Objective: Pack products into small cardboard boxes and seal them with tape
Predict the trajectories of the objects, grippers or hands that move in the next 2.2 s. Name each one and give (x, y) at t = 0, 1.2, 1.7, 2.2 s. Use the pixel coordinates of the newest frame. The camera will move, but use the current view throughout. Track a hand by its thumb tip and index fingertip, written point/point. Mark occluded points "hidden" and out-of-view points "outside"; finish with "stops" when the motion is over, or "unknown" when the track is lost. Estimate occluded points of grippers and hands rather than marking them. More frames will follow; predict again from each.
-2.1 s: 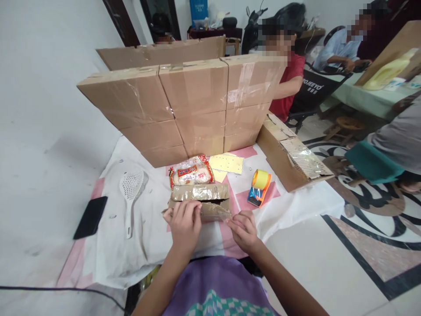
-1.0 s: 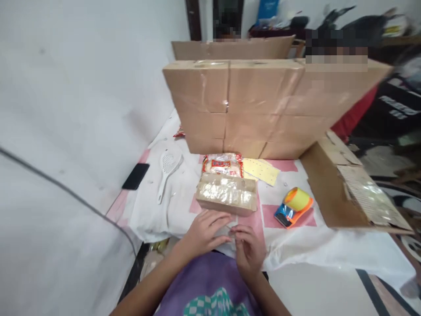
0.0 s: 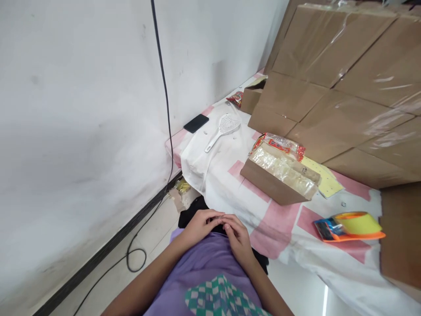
small taped cardboard box: (280, 176) (280, 176) (280, 176) (279, 167)

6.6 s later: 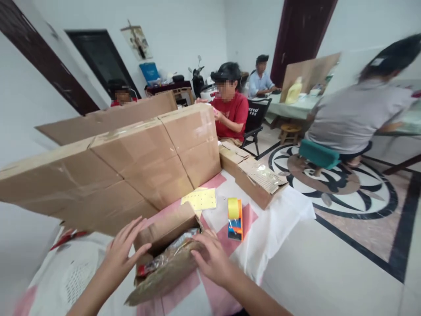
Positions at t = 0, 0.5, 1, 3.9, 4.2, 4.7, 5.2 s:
small taped cardboard box: (166, 255) (176, 248) (178, 251) (175, 259) (175, 259) (175, 259) (176, 256)
orange and blue tape dispenser: (235, 219) (235, 219) (235, 219) (244, 220) (240, 220) stops
strip of clear tape: hidden hidden hidden outside outside outside (166, 261)
right hand: (195, 255)/(190, 240) (195, 246)/(197, 220) (228, 231)/(229, 220) (250, 220)/(246, 227) (242, 222)/(252, 221) outside (155, 254)/(163, 250)

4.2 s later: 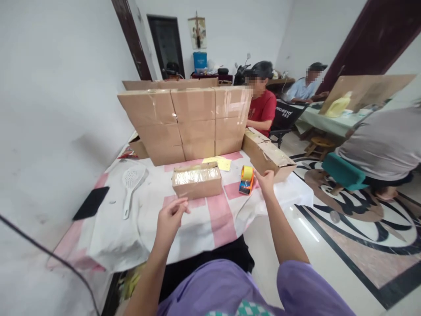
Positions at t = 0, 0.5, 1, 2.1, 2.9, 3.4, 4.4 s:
small taped cardboard box: (197, 181) (197, 181) (198, 180) (210, 180) (295, 197) (313, 198) hidden
small sealed cardboard box: (274, 162) (274, 162) (274, 162) (274, 162) (274, 162) (276, 160) (254, 137)
strip of clear tape: (187, 198) (191, 197) (194, 174) hidden hidden hidden hidden
left hand: (187, 202)/(187, 200) (194, 205)/(184, 195) (198, 189)/(196, 178) unknown
right hand: (251, 168)/(258, 173) (195, 184)/(196, 188) (190, 165)/(194, 167) (227, 203)/(243, 172) (295, 208)/(328, 200) (313, 210)/(348, 204) unknown

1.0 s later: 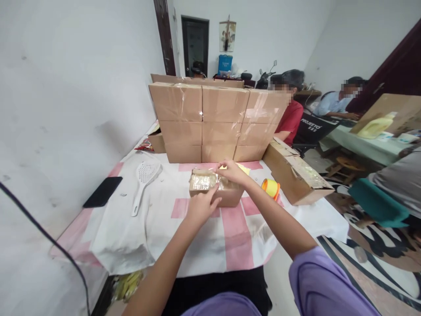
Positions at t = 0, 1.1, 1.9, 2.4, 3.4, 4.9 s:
small taped cardboard box: (216, 187) (229, 189) (332, 228) (354, 234) hidden (283, 166)
small cardboard box with yellowish tape: (157, 140) (157, 140) (157, 140) (157, 140) hidden (125, 137)
small sealed cardboard box: (304, 181) (304, 181) (304, 181) (308, 179) (284, 148) hidden
right hand: (213, 170)/(217, 173) (251, 222)/(272, 187) (338, 245)/(387, 246) (360, 253)/(417, 256) unknown

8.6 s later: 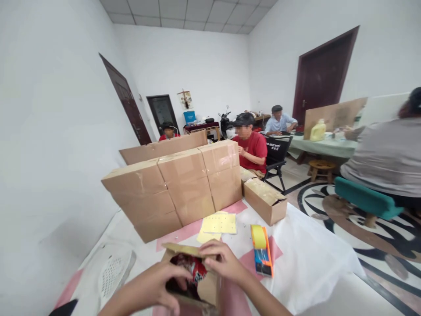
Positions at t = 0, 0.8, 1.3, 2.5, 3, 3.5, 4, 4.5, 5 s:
orange and blue tape dispenser: (262, 249) (262, 249) (252, 260) (256, 274) (260, 262) (263, 251) (266, 240) (251, 256) (249, 253)
small cardboard box with yellowish tape: (192, 279) (189, 266) (189, 264) (188, 286) stops
left hand: (183, 306)/(195, 279) (194, 288)/(196, 264) (192, 285)/(197, 263) outside outside outside outside outside/(196, 315) outside
right hand: (204, 260)/(198, 255) (258, 225)/(266, 225) (247, 236)/(246, 243) (271, 263)/(257, 257) unknown

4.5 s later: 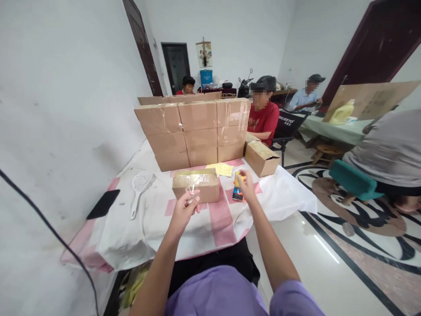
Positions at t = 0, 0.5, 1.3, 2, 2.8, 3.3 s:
small cardboard box with yellowish tape: (196, 185) (196, 185) (196, 186) (198, 180) (241, 169) (265, 162)
strip of clear tape: (192, 189) (192, 188) (195, 176) hidden hidden hidden
left hand: (200, 197)/(199, 192) (185, 203)/(185, 199) (194, 191)/(199, 183) unknown
right hand: (232, 175)/(233, 176) (202, 178)/(201, 182) (197, 170)/(201, 162) (216, 208)/(234, 175) unknown

